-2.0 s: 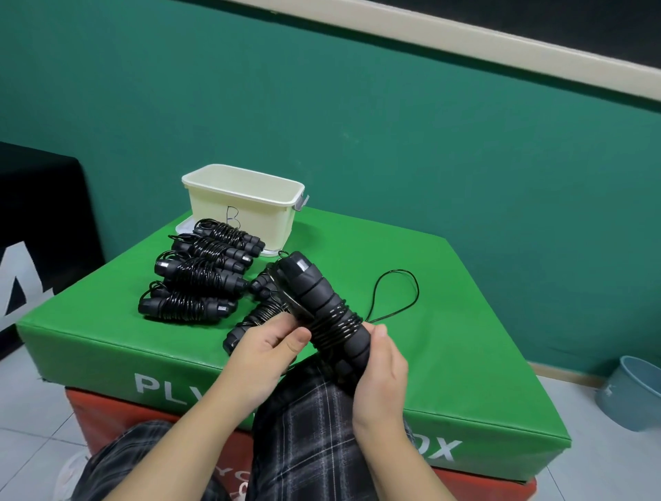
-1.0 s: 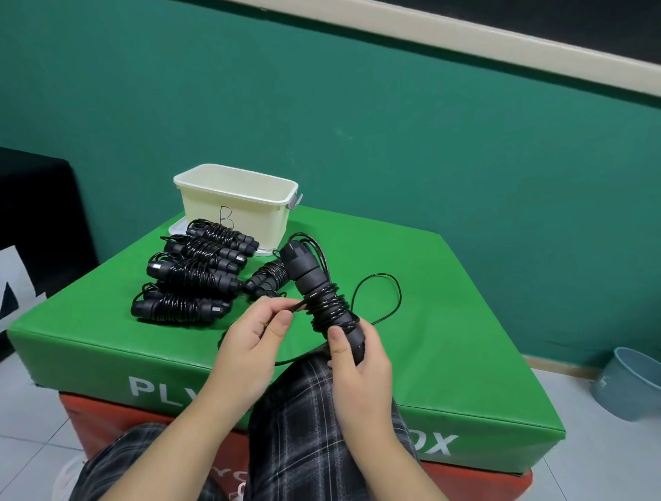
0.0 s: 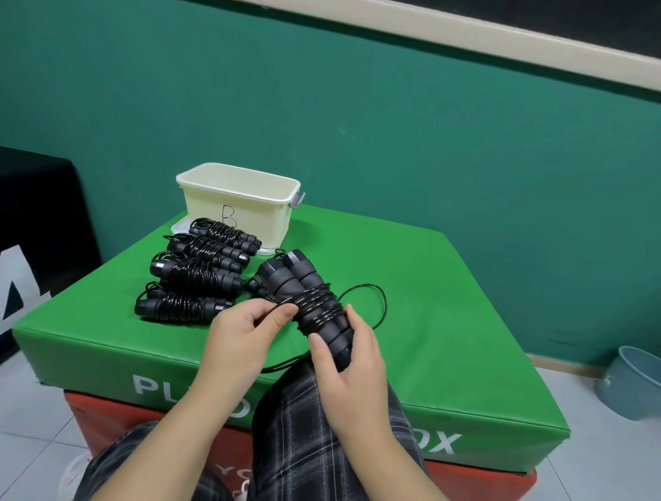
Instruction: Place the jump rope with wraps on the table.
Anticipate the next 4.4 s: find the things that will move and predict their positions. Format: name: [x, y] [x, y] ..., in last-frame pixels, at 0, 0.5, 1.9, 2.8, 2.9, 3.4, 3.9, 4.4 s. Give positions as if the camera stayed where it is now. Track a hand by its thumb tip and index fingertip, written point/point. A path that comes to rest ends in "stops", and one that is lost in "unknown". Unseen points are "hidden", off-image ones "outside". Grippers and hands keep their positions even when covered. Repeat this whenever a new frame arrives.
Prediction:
black jump rope: [313, 308] [316, 308] [301, 314] [317, 319] [313, 321] [316, 314] [314, 322] [307, 314]
left hand: [290, 303]/[288, 326] [293, 312]/[296, 322] [305, 320]/[265, 341] [280, 325]/[286, 324] [299, 316]/[298, 320] [300, 322]/[303, 311] [292, 317]/[293, 336] [288, 309]/[265, 350]
right hand: [311, 339]/[339, 300] [332, 326]/[342, 307] [286, 365]/[324, 285] [298, 356]/[338, 297] [295, 364]/[327, 302] [324, 341]/[333, 309] [351, 329]/[339, 305] [286, 350]/[329, 298]

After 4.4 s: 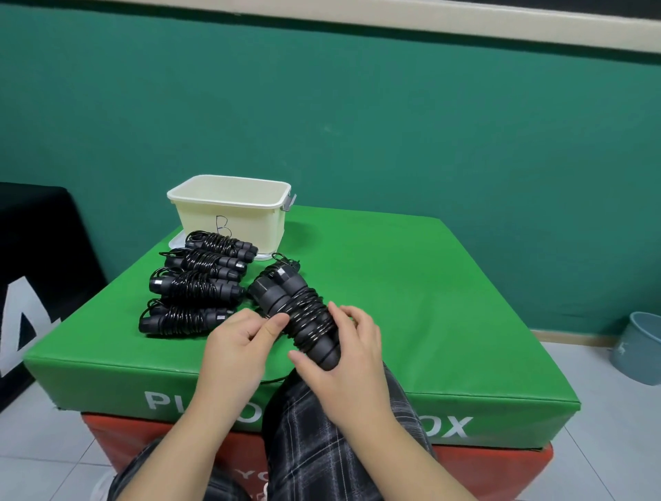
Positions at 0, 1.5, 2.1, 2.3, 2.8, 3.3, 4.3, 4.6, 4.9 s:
black jump rope: [303, 315] [313, 309] [311, 315] [309, 318] [306, 307] [329, 305] [313, 318] [310, 320] [318, 316]
left hand: [283, 313]/[264, 355] [293, 306]/[293, 318] [277, 309]/[274, 304] [286, 316]/[293, 304] [286, 305]/[285, 313] [289, 310]/[313, 286] [291, 298]/[284, 343] [302, 302]/[269, 344] [294, 303]/[298, 332]
right hand: [285, 353]/[323, 297] [299, 350]/[340, 290] [320, 343]/[329, 317] [321, 343]/[325, 318] [311, 338]/[327, 292] [312, 338]/[334, 299] [333, 331]/[330, 310] [294, 358]/[329, 303] [302, 345]/[341, 289]

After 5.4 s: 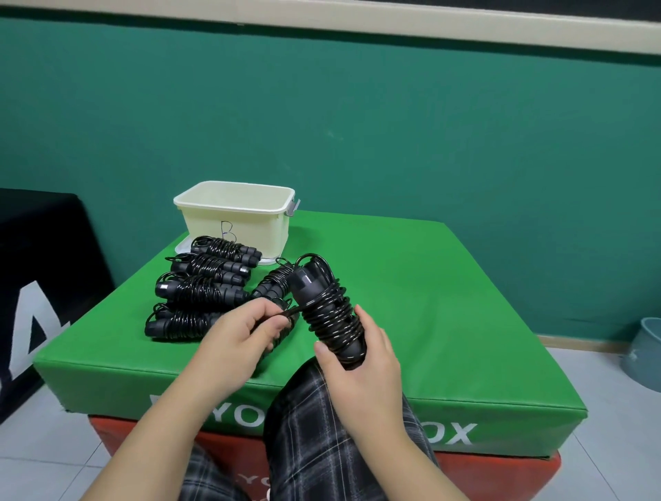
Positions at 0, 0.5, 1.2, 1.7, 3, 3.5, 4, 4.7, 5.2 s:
black jump rope: [329, 313] [322, 326] [319, 322] [334, 325] [372, 325] [361, 321] [372, 328] [383, 327] [380, 330]
left hand: [287, 317]/[287, 326] [290, 305]/[295, 289] [301, 309]/[284, 337] [313, 319]/[302, 300] [398, 331]/[373, 294] [407, 339]/[330, 285] [409, 339]/[369, 290] [427, 360]/[375, 274] [432, 373]/[389, 282]
right hand: [313, 345]/[348, 301] [318, 352]/[324, 325] [292, 362]/[338, 299] [317, 364]/[340, 305] [399, 296]/[389, 295] [382, 314]/[389, 306] [413, 296]/[398, 315] [414, 299]/[415, 317] [442, 284]/[432, 306]

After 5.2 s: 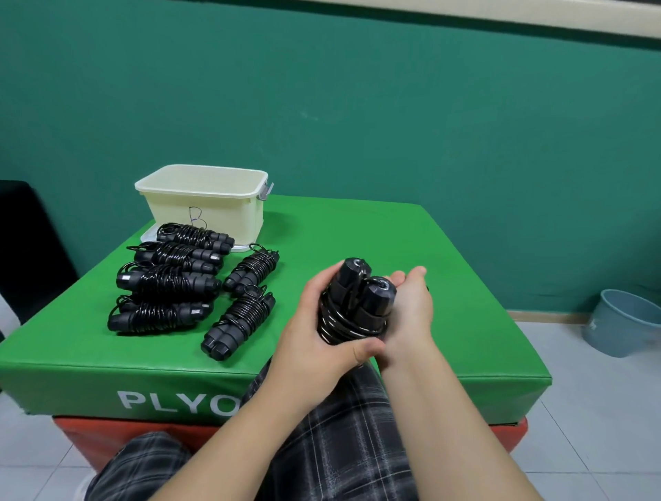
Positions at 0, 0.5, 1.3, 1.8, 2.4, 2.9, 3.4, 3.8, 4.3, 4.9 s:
black jump rope: [352, 312] [357, 329] [352, 331] [350, 324] [329, 302] [333, 343] [349, 346] [349, 353] [342, 357] [339, 358]
left hand: [402, 352]/[358, 262] [387, 336]/[360, 265] [369, 327]/[349, 272] [384, 361]/[355, 299] [361, 311]/[329, 285] [325, 283]/[320, 307] [336, 300]/[326, 304] [347, 305]/[342, 289] [345, 308]/[342, 296] [358, 324]/[318, 288]
right hand: [415, 264]/[404, 285] [394, 250]/[392, 269] [400, 255]/[383, 268] [418, 274]/[400, 282] [413, 278]/[384, 295] [343, 313]/[358, 282] [360, 321]/[387, 279] [359, 321]/[382, 273] [387, 307]/[378, 293] [401, 309]/[383, 310]

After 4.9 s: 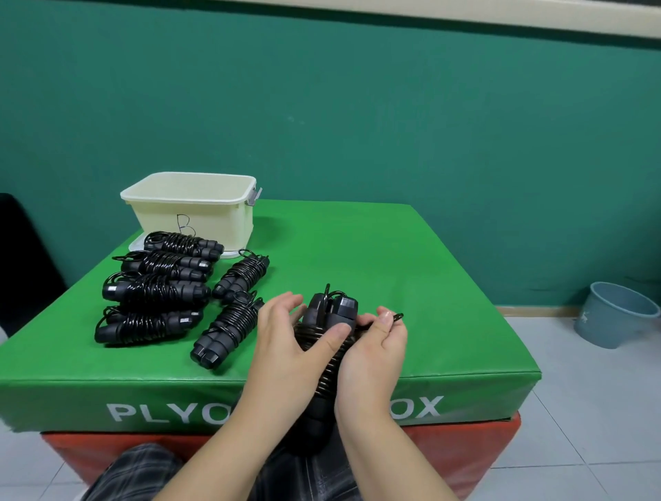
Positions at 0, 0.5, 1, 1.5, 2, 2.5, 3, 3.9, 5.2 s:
black jump rope: [326, 362] [328, 363] [341, 362] [351, 367] [356, 383] [356, 391] [350, 366] [338, 362] [341, 365]
left hand: [344, 326]/[305, 292] [348, 331]/[319, 308] [382, 351]/[338, 316] [385, 348]/[353, 329] [373, 343]/[360, 340] [361, 347]/[353, 344] [393, 346]/[353, 334] [368, 326]/[339, 315] [319, 314]/[327, 322]
right hand: [387, 310]/[369, 312] [388, 311]/[370, 306] [383, 252]/[360, 249] [386, 238]/[380, 237] [311, 285]/[345, 242] [306, 304]/[307, 301] [371, 242]/[379, 219] [366, 302]/[370, 288] [358, 326]/[355, 316]

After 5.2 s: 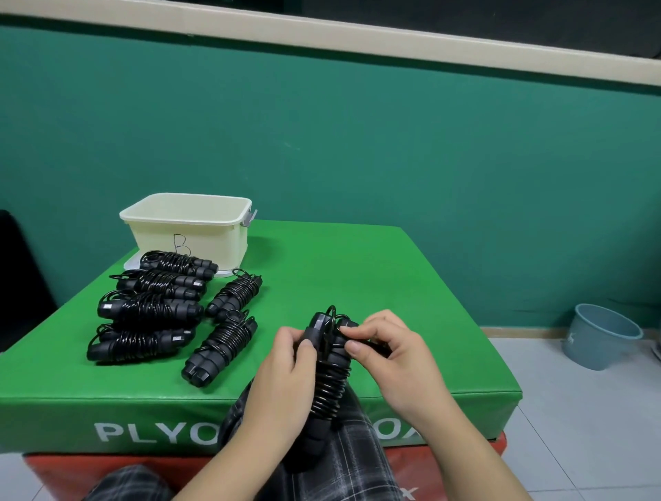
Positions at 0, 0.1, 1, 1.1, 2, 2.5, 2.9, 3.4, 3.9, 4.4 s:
black jump rope: [326, 382] [326, 382] [327, 379] [326, 379] [343, 377] [332, 376] [332, 381] [305, 354] [298, 363] [302, 367]
left hand: [307, 332]/[314, 341] [319, 334]/[315, 341] [322, 337]/[307, 341] [321, 336]/[306, 341] [342, 346]/[325, 345] [325, 337]/[312, 338] [319, 331]/[307, 351] [277, 304]/[280, 321] [275, 314]/[279, 330] [281, 321]/[287, 333]
right hand: [344, 345]/[340, 335] [346, 346]/[342, 336] [344, 348]/[355, 306] [345, 343]/[350, 320] [359, 345]/[353, 335] [367, 343]/[359, 327] [352, 341]/[342, 319] [327, 319]/[331, 306] [283, 349]/[300, 320] [285, 357]/[297, 317]

